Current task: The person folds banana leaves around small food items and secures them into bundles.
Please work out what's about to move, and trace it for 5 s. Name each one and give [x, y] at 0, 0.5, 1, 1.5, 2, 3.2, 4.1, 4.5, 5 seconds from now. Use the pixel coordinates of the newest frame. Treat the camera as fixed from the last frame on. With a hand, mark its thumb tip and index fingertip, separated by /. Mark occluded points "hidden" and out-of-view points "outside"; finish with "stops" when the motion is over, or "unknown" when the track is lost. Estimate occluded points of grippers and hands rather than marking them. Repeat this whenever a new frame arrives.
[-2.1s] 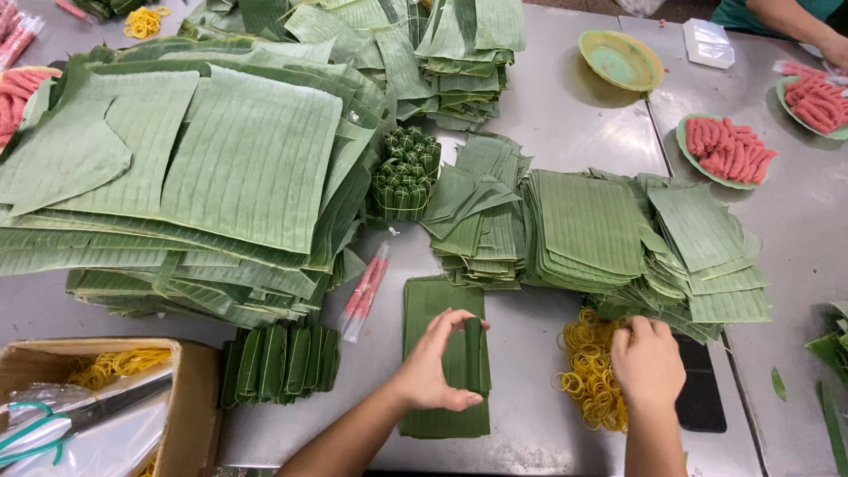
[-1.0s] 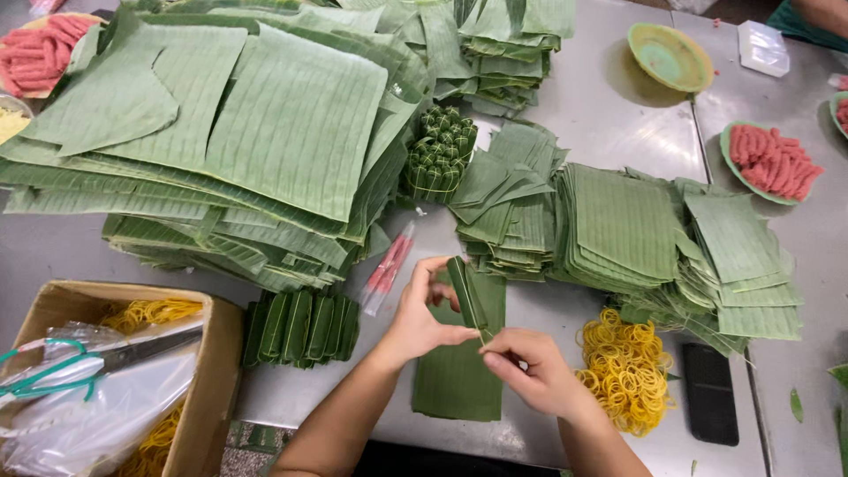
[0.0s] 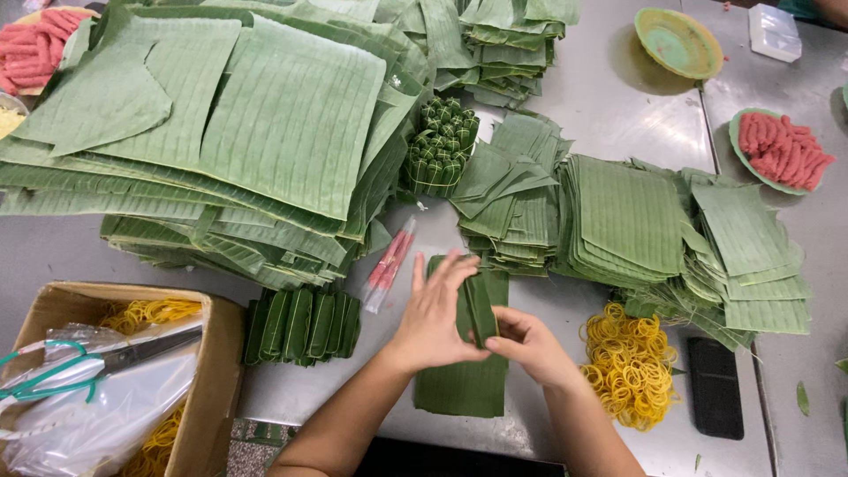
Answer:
rolled banana leaf parcel: [478, 310] [456, 376] [255, 319] stops
yellow rubber band: [473, 313] [460, 377] hidden hidden hidden hidden hidden hidden hidden
banana leaf piece: [494, 179] [494, 179] [494, 178] [494, 175] [490, 179] [504, 313] [473, 356] [473, 341] [466, 327]
plastic-wrapped pink sausage: [384, 264] [384, 264] [384, 264] [384, 264] [384, 264] [384, 264] [384, 264] [384, 264] [401, 246]
plastic-wrapped pink sausage: [394, 268] [394, 268] [394, 268] [394, 268] [394, 268] [394, 268] [394, 268] [394, 268] [409, 241]
left hand: [491, 348]/[471, 269] [444, 429]/[480, 328] [277, 367]/[276, 328] [360, 329]/[360, 303] [461, 310]/[474, 302] [491, 347]/[501, 331] [482, 354]/[486, 344] [481, 343]/[478, 330] [405, 242]/[387, 246]
right hand: [490, 345]/[473, 314] [490, 340]/[466, 339] [454, 222]/[471, 188] [471, 210]/[479, 195] [454, 219]/[474, 204] [505, 297]/[502, 284] [479, 331]/[483, 323] [479, 338]/[478, 326] [450, 366]/[447, 339]

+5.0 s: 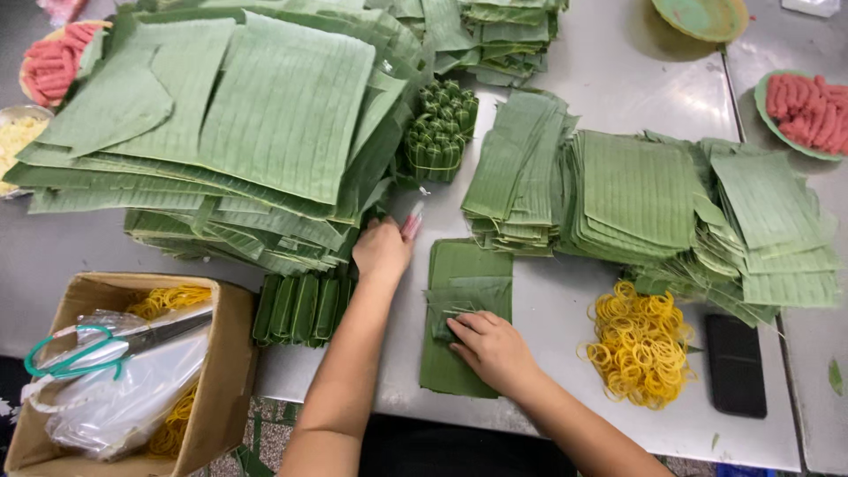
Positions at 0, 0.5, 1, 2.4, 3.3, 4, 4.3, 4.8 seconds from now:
banana leaf piece: [469, 309] [470, 313] [468, 310] [454, 327] [449, 346] [463, 352] hidden hidden
plastic-wrapped pink sausage: [405, 232] [453, 310] [461, 325] hidden hidden hidden hidden hidden
plastic-wrapped pink sausage: [413, 227] [438, 247] stops
left hand: [410, 228]/[393, 233] [445, 307]/[453, 299] [443, 317]/[436, 322] [453, 368]/[446, 349] [446, 400]/[441, 386] [453, 372]/[455, 360] [433, 406]/[448, 375] [442, 398]/[456, 365]
right hand: [455, 348]/[451, 321] [477, 331]/[471, 327] [482, 333]/[487, 324] [477, 344]/[474, 323] [473, 362]/[470, 342] [479, 410]/[474, 341] [492, 409]/[469, 344] [481, 378]/[468, 344]

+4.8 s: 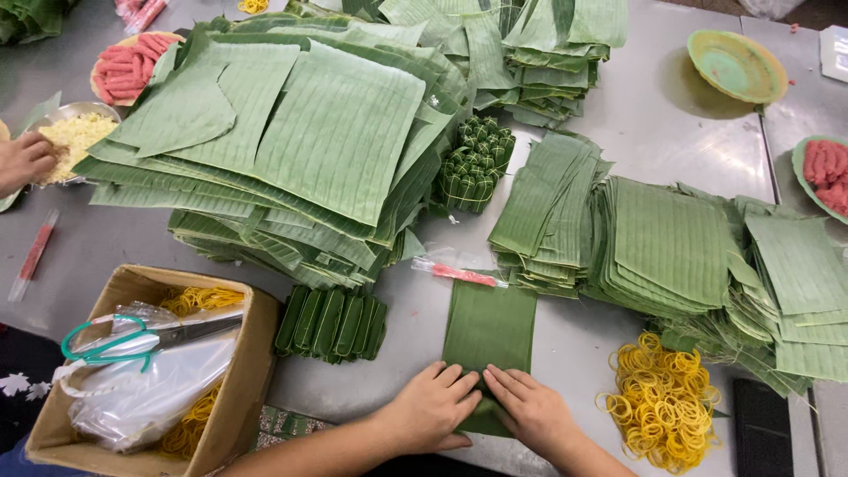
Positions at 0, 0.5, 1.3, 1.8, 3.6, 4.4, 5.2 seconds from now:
dark green banana leaf wrapper: [486, 354] [485, 354] [496, 351] [499, 326] [512, 321] [536, 354] [523, 346]
left hand: [458, 425]/[476, 393] [478, 357]/[476, 346] [489, 371]/[491, 353] [490, 338]/[490, 324] [526, 337]/[526, 284] [515, 378]/[538, 309] [513, 346]/[536, 318]
right hand: [498, 410]/[488, 373] [501, 385]/[493, 370] [498, 378]/[499, 352] [506, 342]/[507, 319] [798, 387]/[788, 366] [521, 383]/[535, 324] [512, 359]/[513, 328]

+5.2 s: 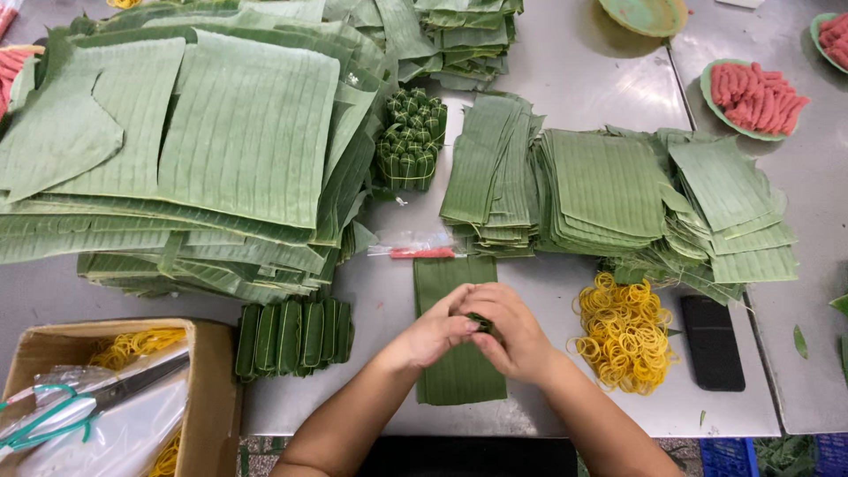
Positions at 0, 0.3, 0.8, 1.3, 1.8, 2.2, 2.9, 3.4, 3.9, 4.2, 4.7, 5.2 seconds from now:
dark green banana leaf wrapper: [478, 322] [471, 318] [486, 310] [489, 325] [495, 315] [501, 330] [464, 287] [412, 262] [466, 301] [475, 325] [326, 339] [263, 323]
yellow rubber band: hidden hidden hidden hidden hidden [526, 319] [469, 308] [446, 300] [468, 302] [482, 336] hidden hidden
left hand: [470, 322]/[487, 288] [462, 298]/[494, 334] [481, 342]/[479, 267] [487, 358]/[482, 271] [501, 355]/[484, 275] [497, 370]/[499, 295] [474, 328]/[450, 251] [433, 289]/[430, 248] [478, 339]/[454, 258] [476, 369]/[480, 278] [344, 381]/[306, 304] [286, 350]/[275, 308]
right hand: [470, 338]/[465, 307] [473, 317]/[476, 303] [489, 277]/[478, 272] [485, 284]/[482, 286] [615, 302]/[620, 300] [540, 321]/[536, 318] [482, 344]/[485, 340] [486, 359]/[481, 355] [481, 328]/[461, 306] [490, 316]/[471, 296] [443, 232]/[445, 219] [457, 218]/[464, 212]

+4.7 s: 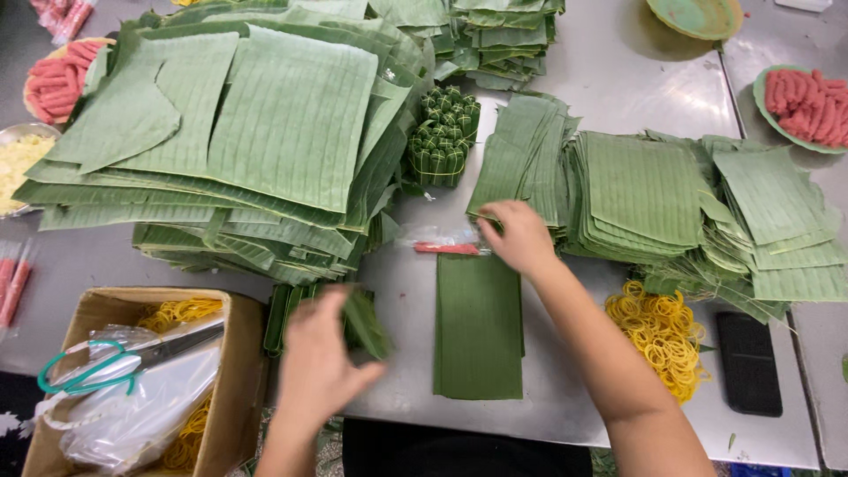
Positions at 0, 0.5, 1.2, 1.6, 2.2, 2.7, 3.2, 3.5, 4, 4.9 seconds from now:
plastic-wrapped pink sausage: [445, 248] [445, 248] [445, 248] [445, 248] [445, 248] [445, 248] [445, 248] [451, 249] [454, 253] [468, 330]
dark green banana leaf wrapper: [363, 325] [306, 305] [303, 317] stops
long banana leaf strip: [504, 164] [509, 164] [454, 219] [404, 171] [430, 186] [479, 359] [507, 343] [481, 312] stops
left hand: [377, 368]/[347, 290] [325, 333]/[317, 292] [463, 228]/[482, 214] [463, 227]/[483, 225] [444, 273]/[452, 257] [477, 309]/[491, 316] [498, 354]/[488, 346] [445, 227]/[445, 220] [467, 246]/[447, 247] [470, 313]/[473, 312]
right hand: [481, 232]/[484, 219] [496, 218]/[504, 213] [513, 316]/[510, 288] [537, 343]/[522, 323] [737, 404]/[695, 375] [504, 429]/[471, 373] [520, 334]/[516, 319] [482, 365]/[464, 345] [469, 383]/[462, 347] [489, 342]/[475, 323]

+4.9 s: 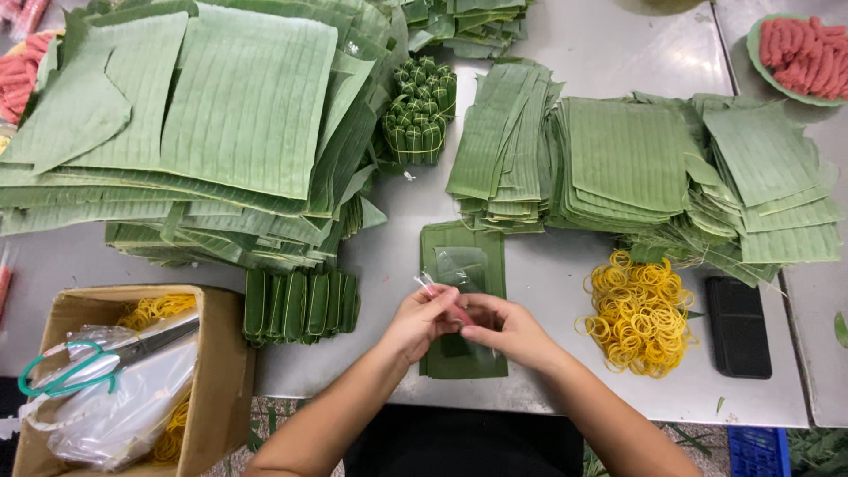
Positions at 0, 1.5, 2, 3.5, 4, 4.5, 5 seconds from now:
long banana leaf strip: [462, 294] [467, 288] [474, 289] [476, 324] hidden hidden hidden
dark green banana leaf wrapper: [462, 302] [462, 302] [462, 302] [462, 302] [474, 312] [475, 297] [468, 271]
left hand: [452, 293]/[457, 292] [466, 343]/[472, 323] [467, 323]/[464, 309] [469, 341]/[469, 334] [471, 340]/[469, 321] [468, 314]/[467, 298] [465, 286]/[464, 268]
right hand: [472, 321]/[460, 302] [485, 344]/[481, 327] [484, 325]/[486, 307] [491, 343]/[482, 326] [482, 341]/[480, 316] [481, 318]/[478, 294] [483, 285]/[480, 260]

